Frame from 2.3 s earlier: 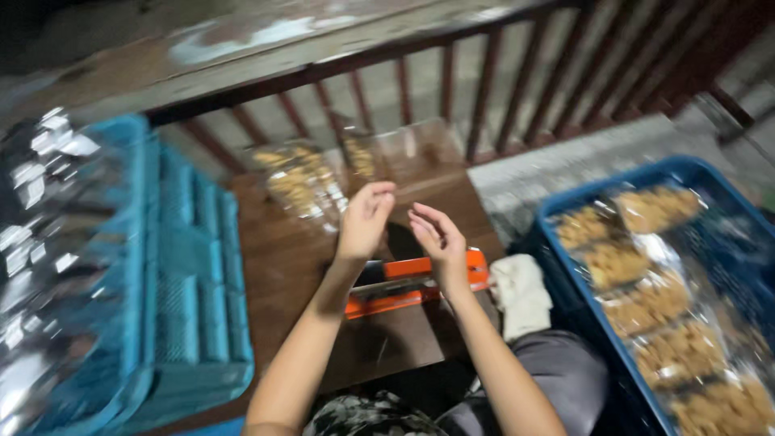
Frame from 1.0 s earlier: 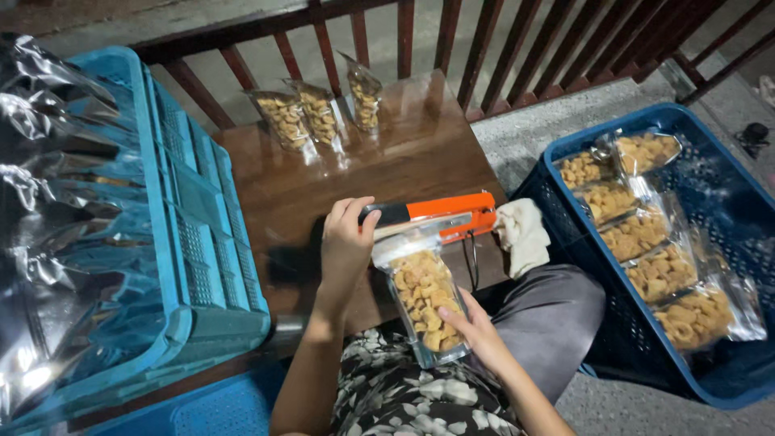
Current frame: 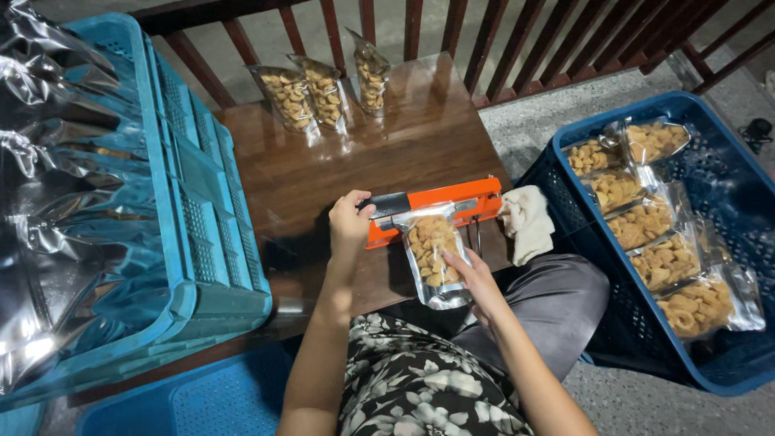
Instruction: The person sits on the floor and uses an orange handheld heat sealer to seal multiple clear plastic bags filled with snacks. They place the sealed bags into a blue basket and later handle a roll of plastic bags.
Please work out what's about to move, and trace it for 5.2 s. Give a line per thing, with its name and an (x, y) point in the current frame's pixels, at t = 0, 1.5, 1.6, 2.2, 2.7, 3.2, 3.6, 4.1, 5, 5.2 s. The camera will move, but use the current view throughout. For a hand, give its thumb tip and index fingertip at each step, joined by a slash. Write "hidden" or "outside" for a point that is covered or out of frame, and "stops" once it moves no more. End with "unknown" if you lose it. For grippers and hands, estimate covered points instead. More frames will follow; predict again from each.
clear snack pouch: (435, 254) (434, 255) (434, 255) (433, 254) (434, 255) (436, 256) (453, 270) (491, 290) (670, 209) (676, 193)
left hand: (371, 206)/(365, 193) (370, 210)/(363, 196) (370, 210)/(363, 196) (370, 210)/(363, 196) (370, 210)/(363, 196) (372, 204)/(366, 191) (403, 198)/(402, 187) (459, 248)/(465, 237) (610, 238)/(602, 214) (644, 216)/(633, 204)
right hand: (448, 256)/(443, 249) (447, 258)/(443, 250) (447, 259)/(443, 251) (448, 259)/(443, 251) (447, 259)/(443, 251) (451, 259)/(445, 252) (474, 281)/(466, 266) (526, 309)/(518, 278) (697, 220)/(717, 215) (707, 181)/(699, 175)

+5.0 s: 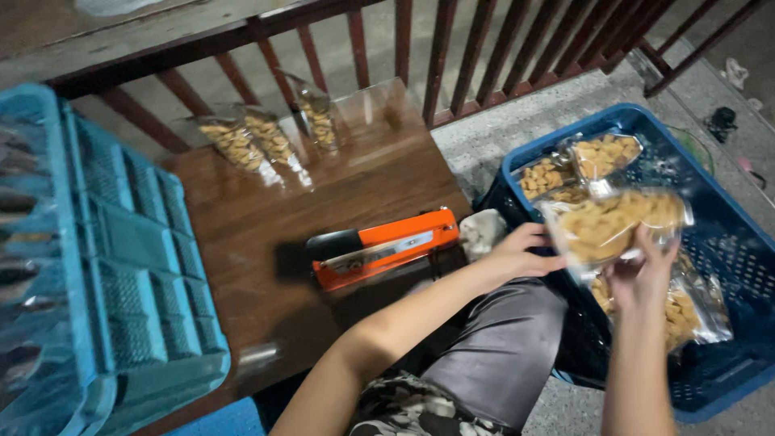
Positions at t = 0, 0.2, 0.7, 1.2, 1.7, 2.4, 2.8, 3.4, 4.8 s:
clear snack pouch: (615, 225) (626, 202) (628, 186) (618, 192) stops
clear snack pouch: (271, 138) (271, 138) (271, 138) (271, 138) (275, 156) (350, 292) (386, 312) (394, 300) (398, 298)
left hand: (558, 262)/(551, 234) (594, 231)/(586, 217) (562, 209)/(570, 189) (323, 144)/(328, 126) (259, 134)/(259, 124) (323, 223)/(318, 212) (310, 256)/(301, 241) (312, 258)/(300, 244) (316, 254)/(306, 257)
right hand: (642, 235)/(662, 227) (653, 190)/(645, 182) (591, 195)/(593, 189) (388, 179)/(387, 160) (339, 205)/(337, 193) (356, 303)/(370, 254) (396, 304)/(379, 305) (402, 292)/(393, 282) (403, 289)/(398, 276)

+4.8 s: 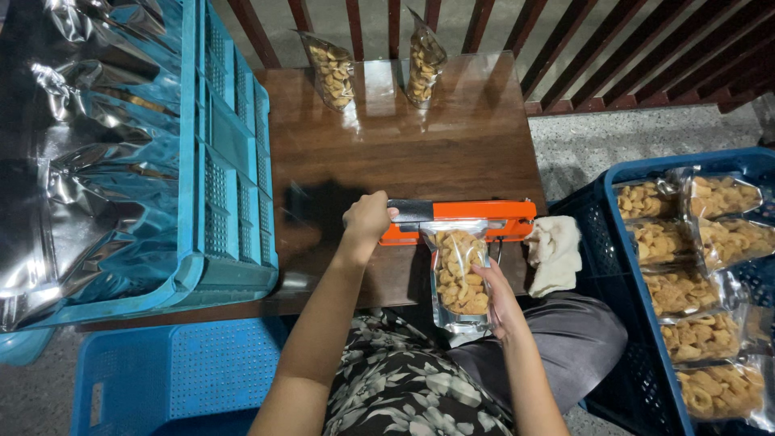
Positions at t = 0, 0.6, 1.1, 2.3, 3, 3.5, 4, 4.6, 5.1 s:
orange heat sealer: (455, 219) (456, 221) (455, 220) (473, 223) stops
clear snack pouch: (460, 275) (459, 276) (457, 275) (506, 318) outside (722, 276) (765, 287) stops
clear snack pouch: (424, 63) (424, 63) (424, 63) (424, 63) (424, 63) (424, 63) (424, 63) (436, 75) (510, 145)
left hand: (396, 208)/(384, 208) (397, 209)/(384, 208) (395, 208)/(382, 210) (508, 265)/(486, 254) (736, 301)/(726, 289) (688, 296)/(678, 296) (611, 201)/(614, 198) (447, 47)/(446, 62) (536, 160)/(525, 161)
right hand: (477, 268)/(471, 255) (477, 273)/(473, 259) (455, 280)/(464, 263) (509, 343)/(520, 299) (755, 343)/outside (718, 299)/(734, 289) (626, 211)/(635, 195) (464, 165)/(470, 146) (492, 175)/(532, 147)

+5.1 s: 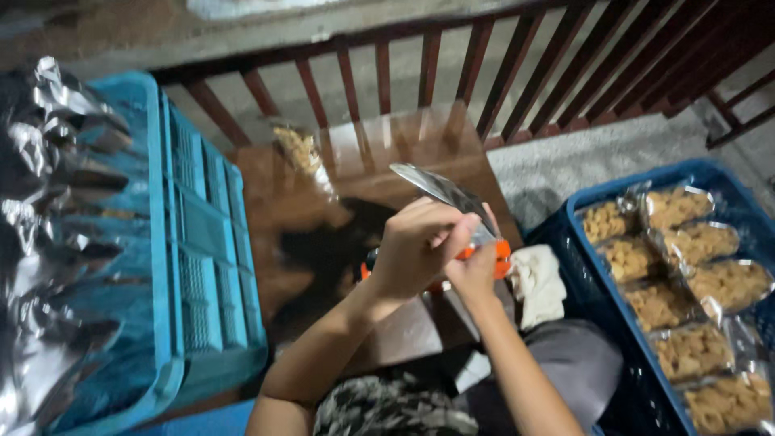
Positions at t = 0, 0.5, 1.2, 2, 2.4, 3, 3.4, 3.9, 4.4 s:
orange heat sealer: (446, 265) (431, 270) (426, 272) (428, 270) (428, 270) (428, 270) (429, 271) (441, 275) (432, 279)
clear snack pouch: (451, 206) (430, 338) (431, 325) (432, 324) (433, 324) (433, 326) (435, 325) (464, 339) (518, 394)
left hand: (468, 223)/(460, 225) (376, 258)/(368, 242) (365, 269)/(359, 254) (366, 269)/(360, 258) (366, 270)/(360, 259) (367, 270)/(361, 260) (368, 270)/(362, 258) (397, 274)/(397, 255) (492, 308)/(491, 306)
right hand: (444, 230)/(475, 200) (441, 336)/(448, 308) (439, 320)/(446, 296) (439, 320)/(451, 295) (439, 321)/(450, 297) (438, 321)/(451, 296) (442, 323)/(453, 302) (476, 346)/(488, 317) (527, 417)/(541, 360)

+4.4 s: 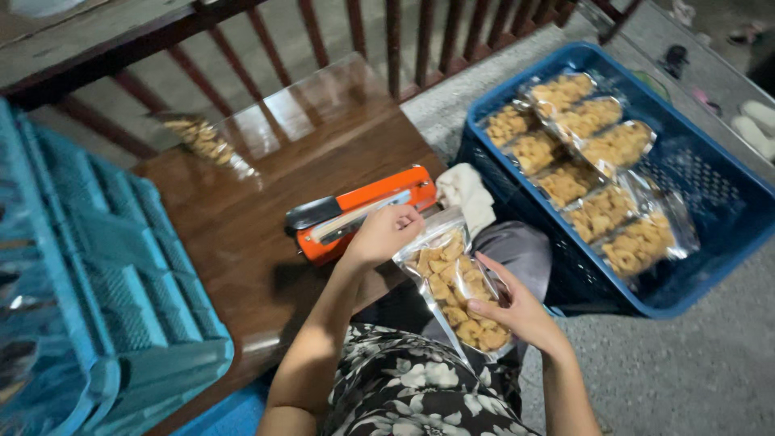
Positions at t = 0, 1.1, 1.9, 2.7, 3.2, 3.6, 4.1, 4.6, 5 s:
clear snack pouch: (455, 288) (629, 205) (638, 184) stops
clear snack pouch: (200, 138) (200, 138) (200, 138) (195, 135) (195, 243) (354, 287) (374, 273) (380, 269) (381, 268)
left hand: (419, 226)/(419, 226) (577, 236)/(575, 234) (539, 195)/(543, 178) (193, 129)/(189, 114) (165, 206)/(161, 199) (306, 207)/(304, 207) (300, 223)/(293, 215) (299, 230)/(291, 223) (301, 232)/(293, 224)
right hand: (471, 306)/(475, 257) (662, 197)/(693, 199) (586, 192)/(592, 177) (316, 207)/(310, 196) (332, 230)/(319, 207) (388, 301)/(387, 270) (401, 274)/(387, 275) (402, 270)/(389, 271) (402, 268)/(392, 269)

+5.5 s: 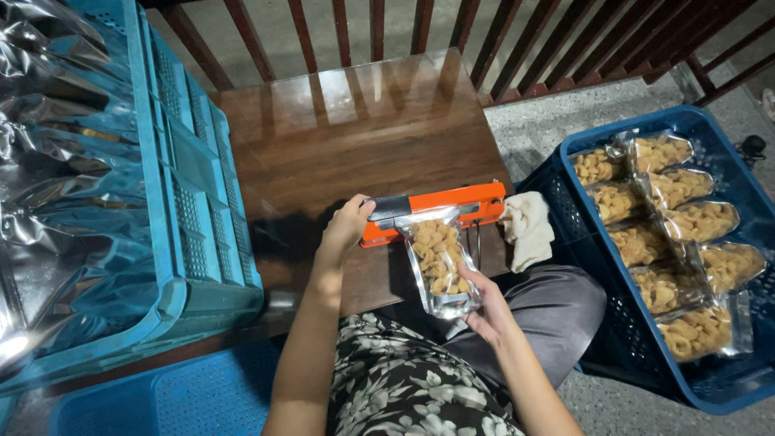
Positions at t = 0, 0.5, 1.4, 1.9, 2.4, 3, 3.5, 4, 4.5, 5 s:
orange heat sealer: (432, 211) (434, 210) (434, 211) (437, 210) (449, 209) stops
clear snack pouch: (437, 260) (439, 260) (439, 261) (441, 262) (455, 276) (572, 317) (717, 337) (734, 316) (721, 306) outside
left hand: (371, 203)/(369, 202) (373, 201)/(370, 199) (373, 200)/(369, 201) (376, 201)/(372, 200) (396, 191)/(391, 172) (550, 254)/(555, 246) (638, 307)/(637, 269) (674, 335)/(673, 308) (648, 316)/(658, 296) (659, 305)/(660, 296)
right hand: (463, 267)/(446, 265) (463, 266)/(447, 265) (461, 272)/(448, 266) (439, 273)/(454, 255) (462, 290)/(467, 269) (632, 348)/(630, 300) (728, 354)/outside (736, 327)/(748, 319) (724, 317)/(743, 307) (711, 313)/(723, 304)

